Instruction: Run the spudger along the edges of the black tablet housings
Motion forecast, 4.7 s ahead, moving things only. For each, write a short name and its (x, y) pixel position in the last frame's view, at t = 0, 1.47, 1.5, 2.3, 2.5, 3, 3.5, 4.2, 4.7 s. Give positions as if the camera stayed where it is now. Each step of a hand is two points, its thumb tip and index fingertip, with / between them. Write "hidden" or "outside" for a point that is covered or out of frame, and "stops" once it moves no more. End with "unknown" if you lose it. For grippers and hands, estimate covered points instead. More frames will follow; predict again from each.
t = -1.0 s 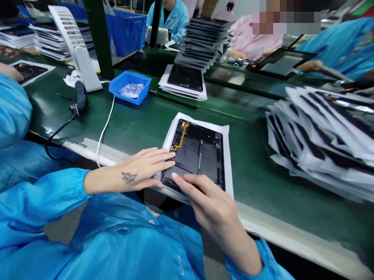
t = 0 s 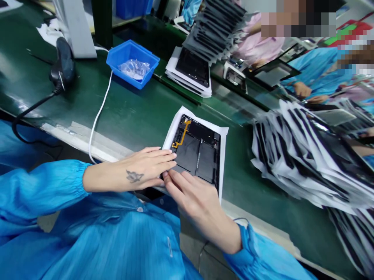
black spudger: hidden hidden hidden hidden hidden (226, 215) (211, 233) (209, 235) (202, 194)
left hand: (165, 183)/(177, 167) (156, 180)/(169, 166) (157, 180)/(169, 166) (158, 180)/(169, 166) (159, 181)/(170, 166) (148, 182)/(160, 164) (146, 173)/(164, 170) (158, 180)/(169, 177) (165, 186)/(174, 177)
right hand: (170, 183)/(166, 181) (179, 184)/(165, 173) (179, 184)/(165, 173) (172, 183)/(167, 181) (171, 183)/(167, 182) (205, 197)/(218, 179) (189, 208)/(190, 204) (192, 207)/(195, 201) (184, 181)/(176, 182)

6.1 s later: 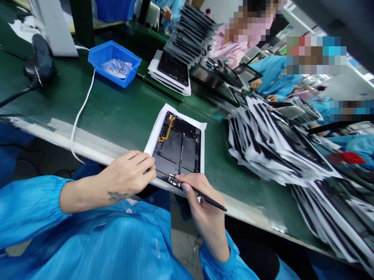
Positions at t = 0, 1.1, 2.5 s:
black spudger: (202, 195) (201, 204) (218, 214)
left hand: (149, 170)/(153, 168) (160, 176)/(164, 173) (181, 129)/(174, 133)
right hand: (184, 183)/(176, 181) (183, 187)/(174, 183) (201, 196)/(200, 194)

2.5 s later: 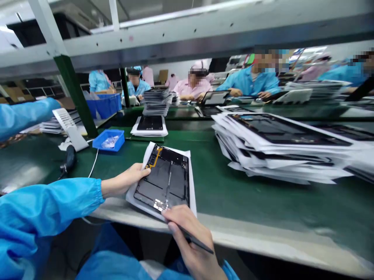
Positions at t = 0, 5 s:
black tablet housing on white foam sheet: (164, 180) (148, 124)
stack of tablet housings with foam sheets: (280, 148) (193, 143)
black tablet housing on white foam sheet: (286, 129) (192, 118)
left hand: (154, 168)/(156, 172) (159, 137)/(160, 137)
right hand: (174, 222)/(165, 218) (213, 138)/(208, 134)

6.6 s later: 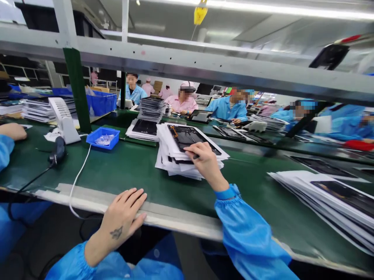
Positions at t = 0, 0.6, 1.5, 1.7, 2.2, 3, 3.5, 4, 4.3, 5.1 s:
black spudger: (195, 156) hidden hidden (203, 184) (151, 208) (152, 209) (121, 214) (119, 216) (119, 215) (113, 222)
black tablet housing on white foam sheet: (192, 139) (185, 137) (184, 136) (172, 154) (138, 183) stops
left hand: (143, 210)/(147, 195) (142, 208)/(146, 195) (173, 127)/(180, 133) (156, 150)/(160, 145) (123, 176)/(125, 164) (115, 194)/(114, 199) (112, 196)/(114, 193) (114, 199)/(116, 198) (110, 200)/(113, 199) (100, 207)/(111, 195)
right hand: (187, 151)/(183, 152) (179, 152)/(179, 151) (184, 140)/(184, 146) (188, 175)/(173, 170) (140, 207)/(132, 196) (144, 204)/(134, 188) (125, 203)/(117, 206) (124, 203)/(116, 207) (124, 202)/(117, 196) (122, 207)/(114, 203)

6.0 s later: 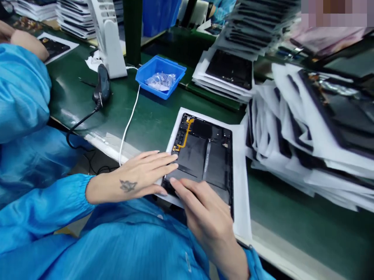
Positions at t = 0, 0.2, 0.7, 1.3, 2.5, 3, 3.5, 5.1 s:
black spudger: hidden hidden hidden hidden (207, 258) (211, 207) (205, 205) (271, 229)
left hand: (166, 192)/(181, 168) (168, 190)/(180, 168) (169, 189)/(179, 170) (168, 188)/(177, 169) (159, 187)/(167, 183) (163, 197)/(173, 186) (160, 197)/(172, 186) (183, 140)/(182, 127)
right hand: (187, 193)/(170, 181) (182, 191)/(166, 180) (178, 191)/(165, 182) (170, 189)/(168, 189) (191, 213)/(187, 201) (181, 188)/(173, 188) (179, 187)/(171, 190) (224, 199)/(218, 194)

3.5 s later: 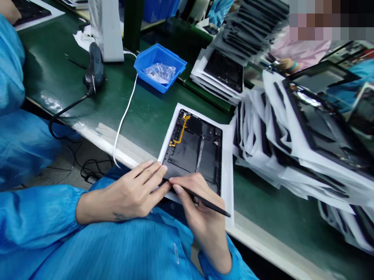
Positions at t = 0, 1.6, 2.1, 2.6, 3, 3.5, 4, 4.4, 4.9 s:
black spudger: (202, 199) (255, 218) outside outside (367, 179) outside (302, 211) (220, 231) (210, 225)
black tablet housing on white foam sheet: (194, 156) (196, 156) (238, 41) (230, 61) stops
black tablet housing on white foam sheet: (328, 128) (328, 128) (328, 128) (328, 128) (335, 125) (364, 113) (240, 162) (196, 159) (197, 160)
left hand: (155, 192)/(168, 180) (182, 135)/(180, 123) outside (257, 37)/(254, 26) (300, 147)/(306, 139) (364, 122)/(302, 129) (243, 152)/(232, 148) (176, 156)/(177, 146) (168, 173)/(167, 176)
right hand: (176, 182)/(169, 184) (216, 192)/(210, 188) outside/(331, 199) outside outside/(345, 164) outside unknown

